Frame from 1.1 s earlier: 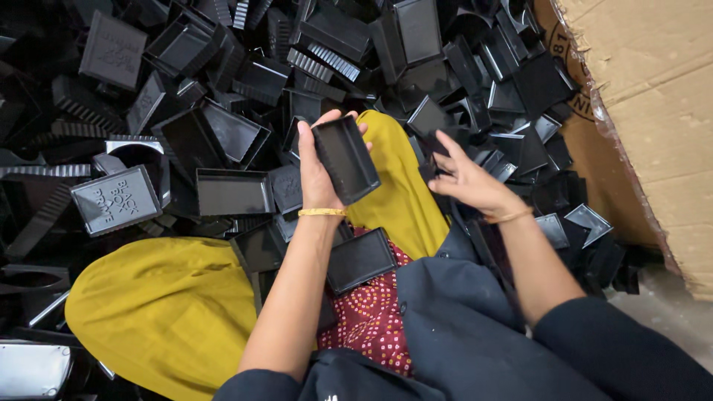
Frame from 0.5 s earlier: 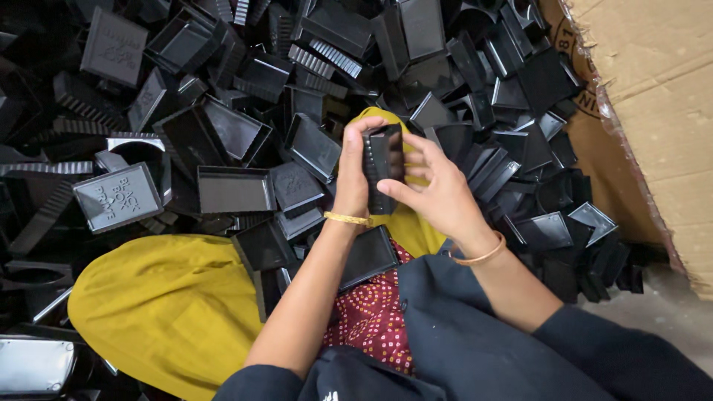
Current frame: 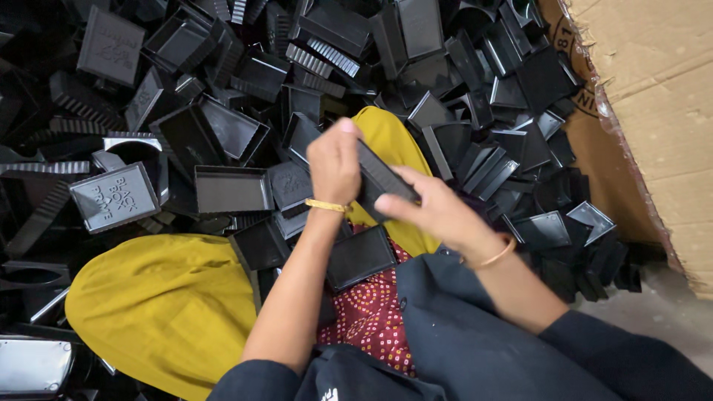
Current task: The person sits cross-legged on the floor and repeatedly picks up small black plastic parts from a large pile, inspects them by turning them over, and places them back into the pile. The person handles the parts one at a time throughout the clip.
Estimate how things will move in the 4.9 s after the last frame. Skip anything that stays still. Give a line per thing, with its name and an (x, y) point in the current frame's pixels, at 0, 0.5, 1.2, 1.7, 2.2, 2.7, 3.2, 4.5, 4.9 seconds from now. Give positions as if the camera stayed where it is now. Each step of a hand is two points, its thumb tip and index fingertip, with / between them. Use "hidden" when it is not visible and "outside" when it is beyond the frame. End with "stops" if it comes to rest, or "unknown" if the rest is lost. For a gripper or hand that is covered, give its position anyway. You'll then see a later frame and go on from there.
black ribbed plastic tray: (381, 184) (689, 34) hidden hidden hidden hidden hidden hidden hidden
black plastic lid: (387, 179) (695, 32) hidden hidden hidden hidden hidden hidden hidden
black ribbed plastic tray: (302, 139) (303, 129) (306, 139) (352, 162) (366, 166) (367, 170) hidden hidden hidden
black plastic lid: hidden hidden (424, 154) (377, 156) (376, 166) (372, 165) hidden hidden hidden
black ribbed plastic tray: (302, 102) (302, 102) (302, 102) (302, 102) (302, 102) (302, 102) (314, 109) (364, 170) (367, 182)
left hand: (348, 124)/(360, 140) (337, 123)/(331, 125) (249, 107)/(288, 74) (319, 114)/(360, 102) (342, 119)/(377, 110) (318, 117)/(336, 133) (352, 155)/(339, 147) (336, 121)/(370, 118) (322, 122)/(340, 142)
right hand: (381, 202)/(380, 173) (669, 63)/(650, 36) (432, 177)/(442, 160) (382, 175)/(401, 129) (375, 190)/(381, 149) (379, 200)/(392, 178) (436, 135)/(469, 98) (376, 196)/(379, 151) (375, 207)/(384, 188)

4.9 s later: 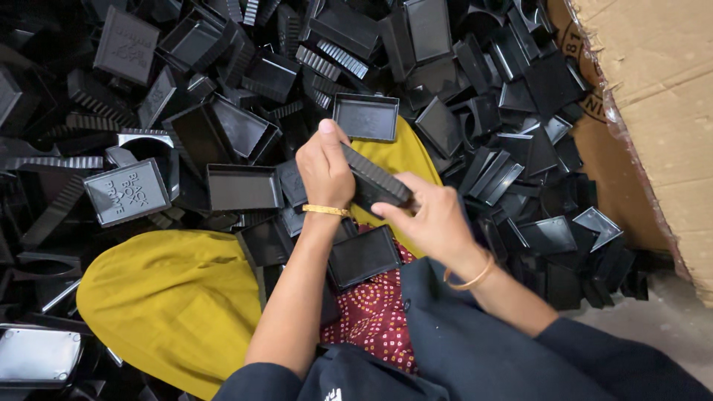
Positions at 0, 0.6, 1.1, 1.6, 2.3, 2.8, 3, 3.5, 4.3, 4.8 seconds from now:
black ribbed plastic tray: (365, 118) (367, 122) (359, 116) (353, 140) (374, 163) hidden hidden hidden hidden hidden
black plastic lid: (439, 126) (439, 126) (452, 119) (373, 139) (379, 157) hidden hidden hidden hidden hidden
black ribbed plastic tray: (244, 187) (244, 187) (244, 187) (244, 187) (244, 187) (244, 187) (244, 187) (244, 186) (359, 153) (368, 181)
black plastic lid: hidden hidden hidden hidden hidden (334, 192) (334, 192) (335, 191) (378, 145) (376, 169)
left hand: (329, 122)/(347, 142) (382, 166)/(378, 157) (334, 131)/(312, 87) (333, 109)/(358, 85) (332, 103)/(339, 121) (330, 160)/(333, 156) (319, 148)/(313, 135) (327, 158)/(313, 146) (338, 103)/(362, 99) (331, 104)/(351, 131)
right hand: (380, 208)/(389, 189) (442, 128)/(467, 79) (437, 138)/(443, 117) (367, 169)/(384, 124) (382, 189)/(397, 173) (444, 128)/(445, 124) (339, 209)/(337, 168) (337, 205)/(338, 162) (375, 194)/(395, 137) (389, 196)/(379, 166)

